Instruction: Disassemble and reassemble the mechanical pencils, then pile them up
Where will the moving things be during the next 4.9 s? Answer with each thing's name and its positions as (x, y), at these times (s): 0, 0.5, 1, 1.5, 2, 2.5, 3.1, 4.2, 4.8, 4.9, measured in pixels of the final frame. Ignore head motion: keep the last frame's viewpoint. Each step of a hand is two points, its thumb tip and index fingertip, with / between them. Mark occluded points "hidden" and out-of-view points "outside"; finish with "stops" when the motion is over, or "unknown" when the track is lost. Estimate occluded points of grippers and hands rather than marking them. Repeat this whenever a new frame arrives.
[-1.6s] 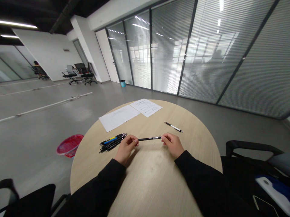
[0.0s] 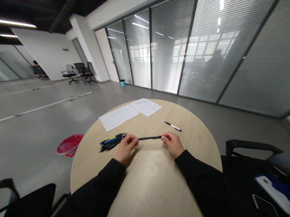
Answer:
left hand: (139, 140)/(138, 141) (139, 139)/(138, 141) (139, 139)/(138, 141) (139, 140)/(138, 141) (140, 140)/(138, 141) (142, 143)/(140, 141) (143, 145)/(143, 145) (142, 143)/(141, 149) (142, 143)/(141, 147) (143, 144)/(142, 145)
right hand: (162, 137)/(161, 138) (162, 136)/(162, 138) (162, 136)/(163, 140) (163, 136)/(163, 141) (163, 136)/(163, 141) (162, 137)/(160, 140) (159, 141)/(157, 142) stops

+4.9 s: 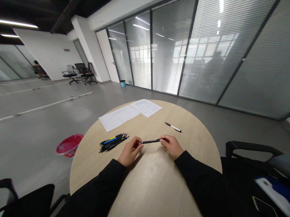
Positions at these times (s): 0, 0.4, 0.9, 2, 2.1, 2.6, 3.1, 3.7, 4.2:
left hand: (143, 145)/(142, 145) (141, 142)/(139, 151) (142, 143)/(140, 148) (139, 140)/(138, 144) (139, 140)/(138, 142) (136, 139)/(136, 140) (133, 137)/(131, 139) (134, 139)/(132, 140) (138, 140)/(136, 141)
right hand: (160, 141)/(158, 141) (158, 146)/(156, 147) (159, 143)/(157, 144) (160, 141)/(158, 143) (161, 141)/(158, 142) (162, 141)/(159, 142) (162, 141)/(160, 142) (164, 139)/(160, 136) (163, 141)/(160, 138)

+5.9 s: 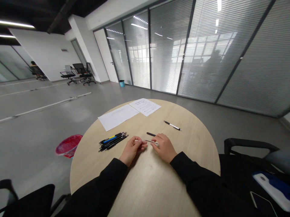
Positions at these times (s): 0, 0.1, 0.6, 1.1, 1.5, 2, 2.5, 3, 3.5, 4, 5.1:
thin inner refill tube: (151, 142) (149, 142) (149, 142) (149, 142) (149, 142) (149, 142) (149, 142) (149, 142) (149, 142) (151, 141) (139, 132)
left hand: (143, 139)/(141, 142) (144, 140)/(142, 142) (145, 140)/(142, 143) (143, 147)/(143, 147) (142, 147)/(143, 147) (142, 148)/(143, 146) (142, 146)/(143, 145) (142, 140)/(144, 141) (147, 140)/(147, 142) (146, 139)/(145, 143) (134, 136)/(135, 138)
right hand: (152, 143)/(152, 143) (150, 144)/(150, 144) (149, 144)/(150, 146) (151, 145)/(151, 147) (151, 145)/(152, 147) (151, 145)/(152, 147) (153, 143)/(153, 144) (163, 137)/(164, 139) (163, 138)/(163, 140) (163, 138)/(164, 140) (166, 134)/(165, 135)

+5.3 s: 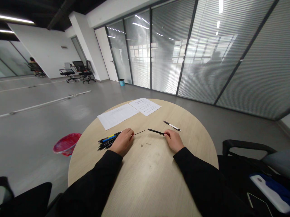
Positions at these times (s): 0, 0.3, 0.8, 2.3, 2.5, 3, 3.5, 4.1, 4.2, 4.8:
black mechanical pencil barrel: (157, 131) (157, 132) (152, 136) (152, 137) (152, 137) (152, 136) (152, 138) (155, 130) stops
left hand: (133, 136)/(135, 137) (134, 135)/(136, 138) (138, 137)/(141, 139) (139, 137)/(141, 140) (140, 137)/(141, 139) (140, 137)/(141, 136) (141, 136)/(141, 138) (149, 145)/(150, 144) stops
right hand: (166, 135)/(164, 136) (167, 134)/(165, 134) (162, 137)/(160, 137) (161, 138)/(159, 138) (161, 138)/(158, 139) (161, 138)/(159, 138) (161, 140)/(157, 140) (164, 135)/(161, 136) stops

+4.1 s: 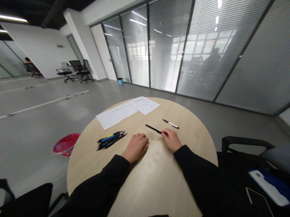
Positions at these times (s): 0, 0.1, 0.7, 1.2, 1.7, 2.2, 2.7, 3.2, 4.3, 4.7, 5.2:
black mechanical pencil barrel: (154, 129) (154, 129) (154, 129) (152, 131) (151, 134) stops
left hand: (148, 144)/(148, 143) (148, 143)/(149, 145) (147, 142)/(147, 144) (136, 133)/(136, 135) (136, 134)/(136, 135) (136, 134)/(137, 135) (137, 135)/(138, 136) (138, 134)/(139, 136) (139, 136)/(139, 137) (140, 135)/(139, 137) (139, 135)/(138, 134)
right hand: (163, 134)/(160, 134) (163, 134)/(160, 134) (162, 135)/(159, 134) (161, 135)/(159, 135) (160, 136)/(157, 136) stops

